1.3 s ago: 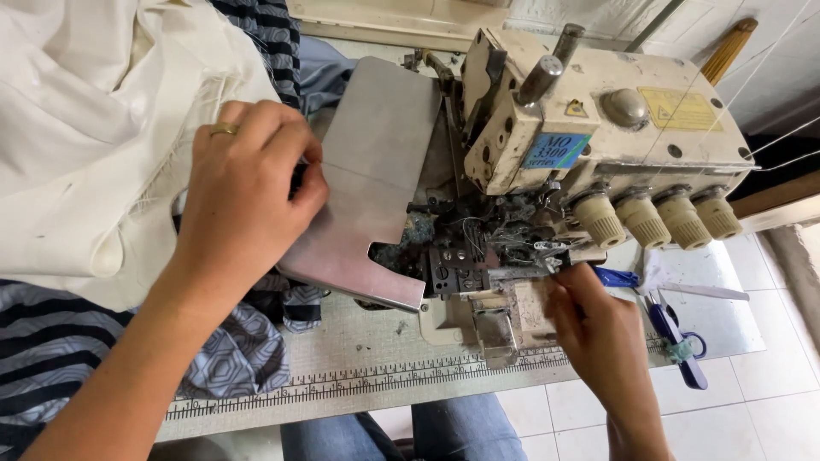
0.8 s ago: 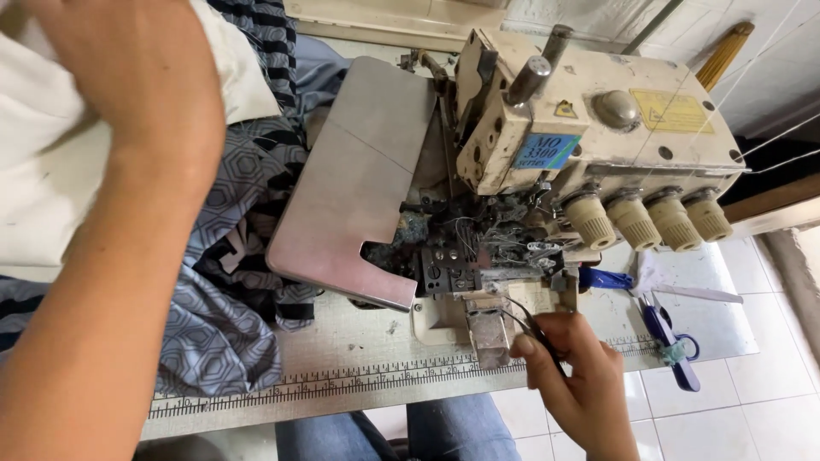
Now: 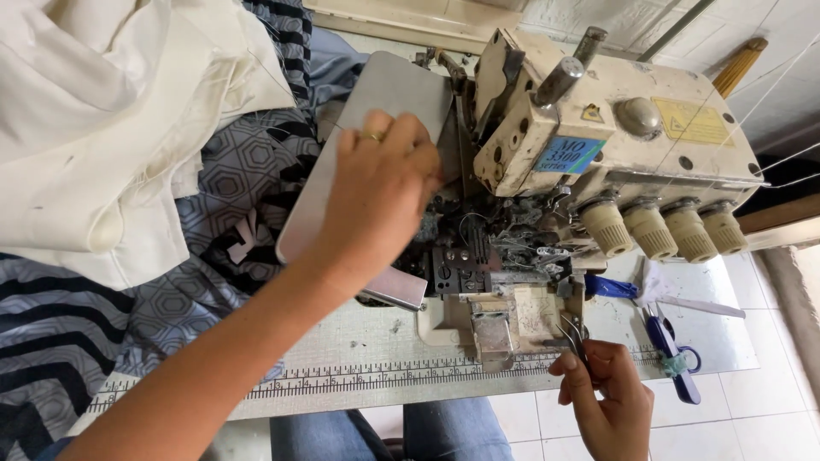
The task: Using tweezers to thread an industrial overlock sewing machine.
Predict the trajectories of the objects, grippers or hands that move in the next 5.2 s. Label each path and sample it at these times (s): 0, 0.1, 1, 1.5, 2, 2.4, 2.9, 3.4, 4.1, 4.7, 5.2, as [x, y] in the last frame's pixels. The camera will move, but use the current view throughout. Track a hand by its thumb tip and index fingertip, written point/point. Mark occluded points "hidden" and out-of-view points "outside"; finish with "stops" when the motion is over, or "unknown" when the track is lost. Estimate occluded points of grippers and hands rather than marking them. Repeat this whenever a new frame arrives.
curved metal tweezers: [578, 346] [577, 345] [558, 346] [556, 350] [553, 351] [550, 352] [551, 355] [554, 359] [559, 363] [562, 365] [567, 369]
thin dark thread chain: hidden hidden [371, 123] [461, 195] [457, 178] [347, 129] [354, 129] [355, 124] [352, 123] [444, 137] [427, 131]
left hand: [437, 182]/[429, 177] [401, 145]/[397, 143] [475, 212]/[467, 206] [449, 187]/[431, 183] [416, 133]/[427, 132] [463, 197]/[449, 170] [458, 189]/[456, 176] [454, 183]/[459, 168] [412, 171]/[445, 149] [407, 128]/[430, 117] [367, 77]/[387, 80]
right hand: [568, 357]/[576, 364] [568, 356]/[576, 363] [547, 355]/[555, 359] [544, 357]/[553, 361] [542, 360]/[550, 361] [538, 361]/[546, 359] [539, 365]/[549, 363] [541, 366]/[550, 365] [544, 367]/[555, 366] [547, 370]/[557, 367] [552, 376]/[562, 375]

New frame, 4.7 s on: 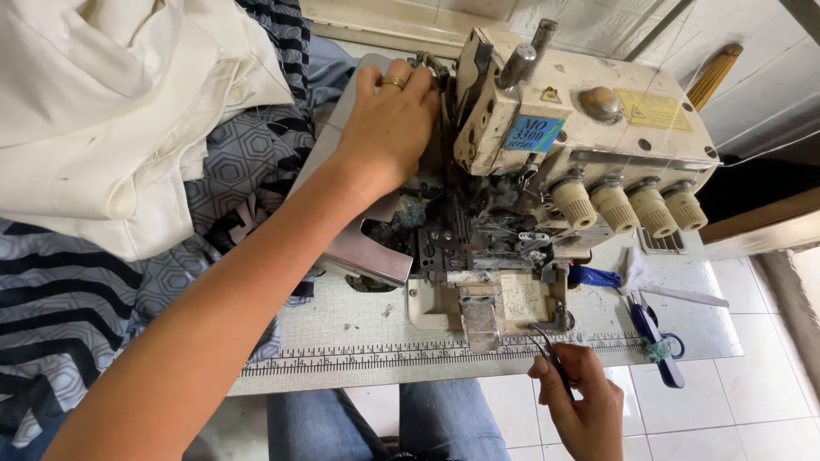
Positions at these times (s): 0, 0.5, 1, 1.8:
thin dark thread chain: [438, 141] [422, 135] [406, 126] [456, 194]
left hand: [403, 132]/[424, 122] [366, 86]/[384, 88] [323, 48]/[344, 35] [441, 190]/[431, 177]

